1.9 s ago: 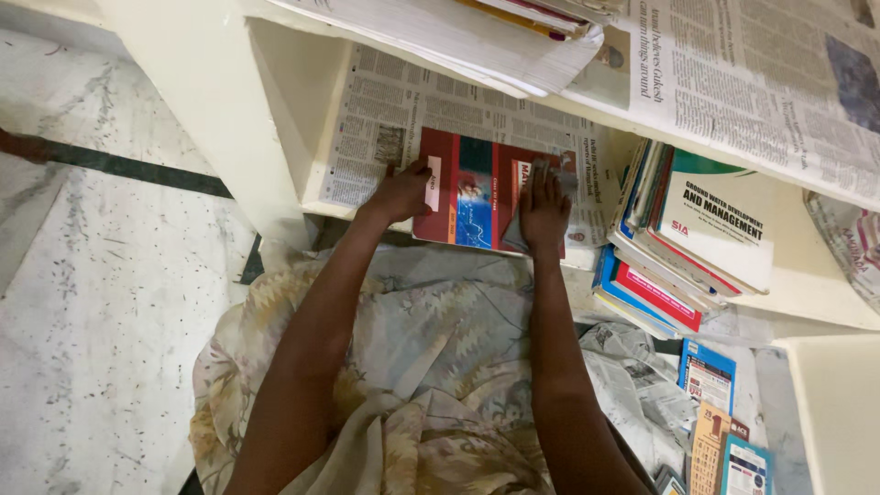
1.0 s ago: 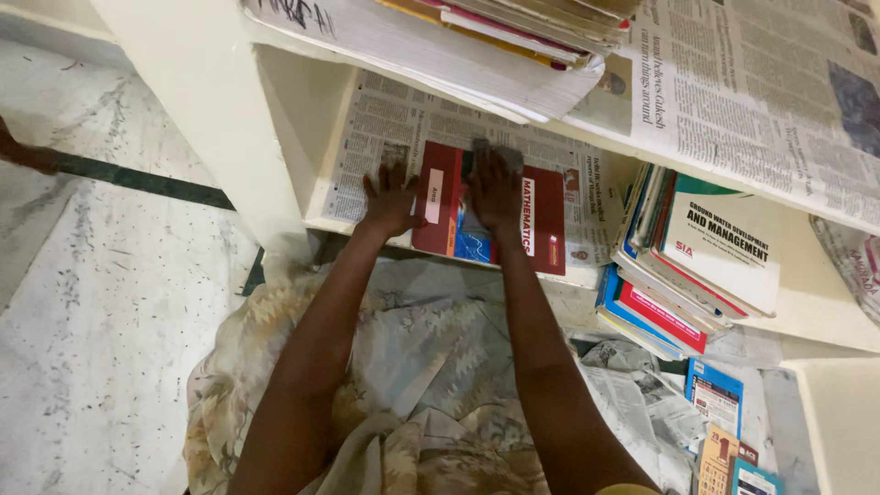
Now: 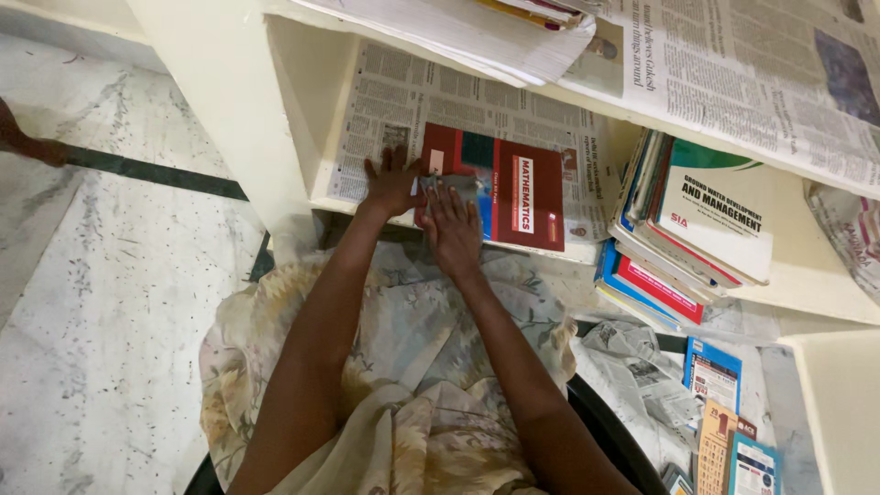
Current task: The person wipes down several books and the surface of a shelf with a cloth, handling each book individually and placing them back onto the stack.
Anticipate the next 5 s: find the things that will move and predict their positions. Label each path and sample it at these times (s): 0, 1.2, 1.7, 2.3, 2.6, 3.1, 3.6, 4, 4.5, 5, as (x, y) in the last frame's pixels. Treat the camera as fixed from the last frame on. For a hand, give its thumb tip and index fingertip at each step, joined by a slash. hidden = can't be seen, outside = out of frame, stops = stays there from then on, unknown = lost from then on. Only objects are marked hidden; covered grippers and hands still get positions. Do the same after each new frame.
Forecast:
red mathematics book: (492, 187) (497, 191) (501, 189) (509, 184) (512, 185) (509, 185) (509, 184) (499, 185) (491, 202) (468, 205)
gray cloth: (451, 197) (474, 196) (552, 181) (563, 215) (518, 206) (571, 224) (495, 204) (565, 244) (609, 256) (540, 231)
left hand: (425, 204)/(421, 162) (425, 200)/(421, 174) (454, 253)/(463, 190) (466, 223)/(470, 208) (473, 221)/(470, 212) (474, 219)/(469, 207) (469, 223)/(468, 211) (475, 185)/(484, 178) (405, 132)/(411, 122) (403, 166)/(396, 151)
right hand: (427, 220)/(432, 190) (457, 204)/(459, 175) (531, 180)/(544, 155) (537, 212)/(549, 188) (507, 206)/(512, 191) (555, 220)/(569, 195) (485, 225)/(482, 202) (584, 245)/(583, 232) (630, 267)/(616, 240) (515, 209)/(514, 188)

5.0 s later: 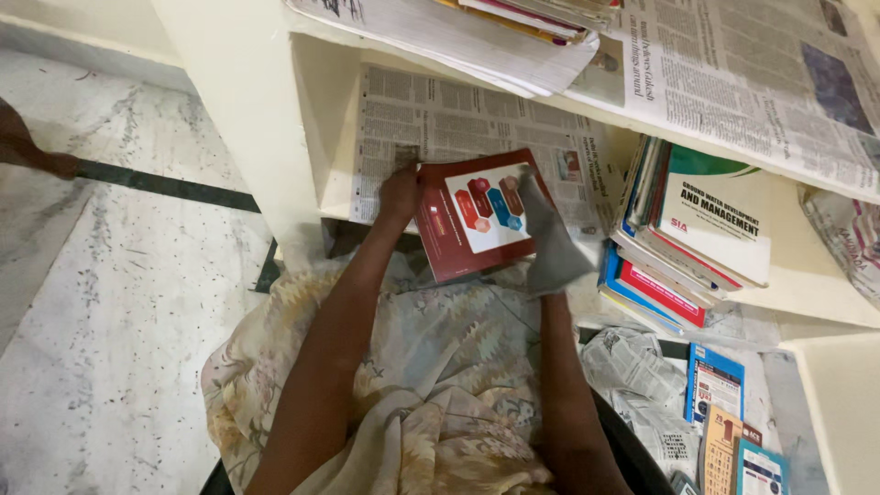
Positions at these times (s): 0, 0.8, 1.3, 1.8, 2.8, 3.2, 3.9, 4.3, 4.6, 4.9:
red mathematics book: (481, 214) (491, 208) (490, 209) (484, 210) (429, 202) (430, 203) (430, 203) (439, 202) stops
gray cloth: (553, 241) (486, 196) (531, 185) (462, 202) (414, 177) (466, 180) (400, 163) (412, 162) (438, 164) (475, 197)
left hand: (420, 177)/(413, 162) (418, 174)/(420, 154) (413, 170)/(409, 161) (422, 179)/(422, 152) (427, 194)/(416, 168) (482, 213)/(473, 178) (431, 177)/(405, 147) (429, 174)/(410, 152) (454, 191)/(443, 158) (480, 222)/(474, 194)
right hand: (529, 219)/(527, 199) (483, 213)/(479, 188) (507, 192)/(515, 168) (444, 216)/(445, 191) (483, 201)/(487, 180) (489, 195)/(492, 177) (466, 205)/(472, 179) (477, 200)/(481, 177) (500, 192)/(500, 178) (490, 197)/(496, 177)

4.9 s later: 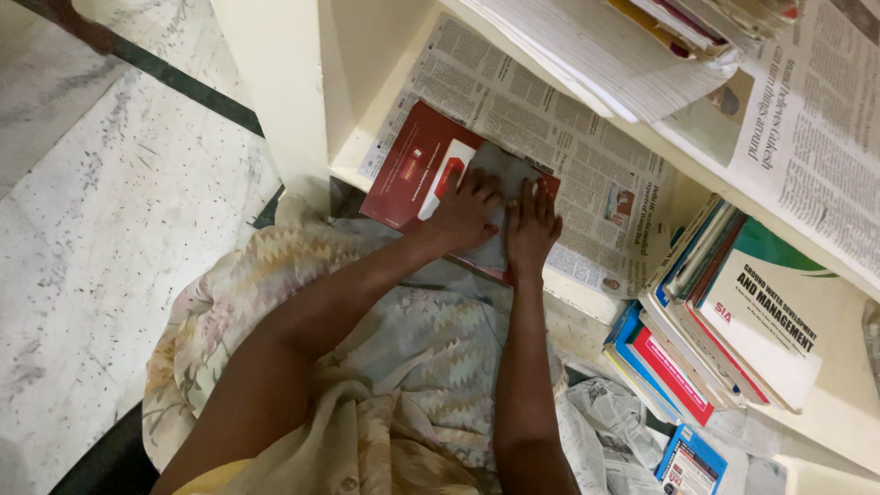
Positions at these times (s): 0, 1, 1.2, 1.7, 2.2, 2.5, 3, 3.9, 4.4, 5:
red mathematics book: (461, 193) (462, 195) (463, 198) (460, 190) (463, 191) (463, 190) (465, 187) (466, 184) (463, 194) (441, 198)
gray cloth: (498, 198) (426, 157) (445, 162) (517, 185) (471, 164) (433, 148) (412, 189) (419, 167) (446, 172) (490, 189)
left hand: (495, 228)/(498, 195) (472, 161)/(438, 125) (483, 169)/(465, 134) (541, 206)/(551, 181) (503, 168)/(494, 139) (466, 149)/(457, 123) (453, 182)/(429, 146) (458, 163)/(437, 126) (462, 167)/(452, 143) (422, 124)/(410, 97)
right hand: (514, 203)/(528, 182) (520, 203)/(530, 184) (531, 201)/(537, 185) (563, 201)/(558, 186) (561, 199)/(553, 195) (540, 199)/(545, 185) (523, 195)/(541, 176) (534, 193)/(534, 178) (457, 202)/(463, 183) (468, 196)/(483, 169)

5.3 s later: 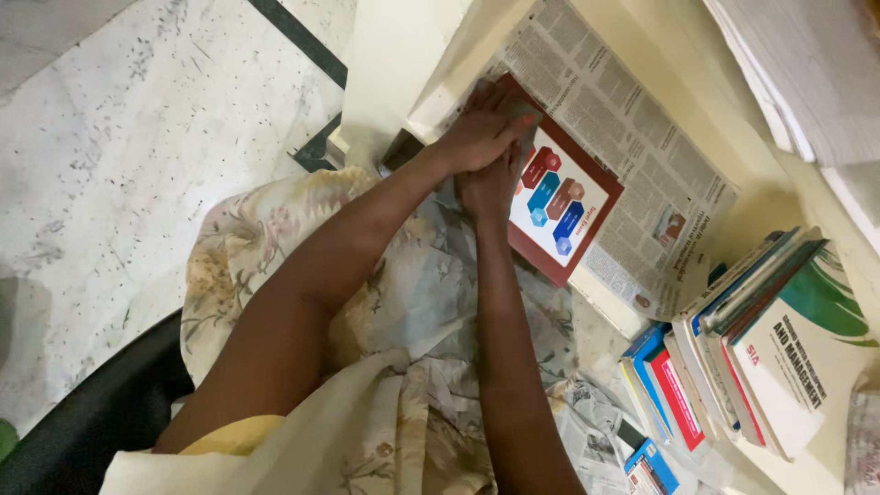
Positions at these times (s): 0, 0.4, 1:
gray cloth: (498, 144) (566, 143) (609, 200)
left hand: (526, 126)/(518, 102) (526, 149)/(520, 108) (526, 152)/(519, 106)
right hand: (465, 156)/(484, 128) (535, 149)/(558, 121) (581, 199)/(607, 180)

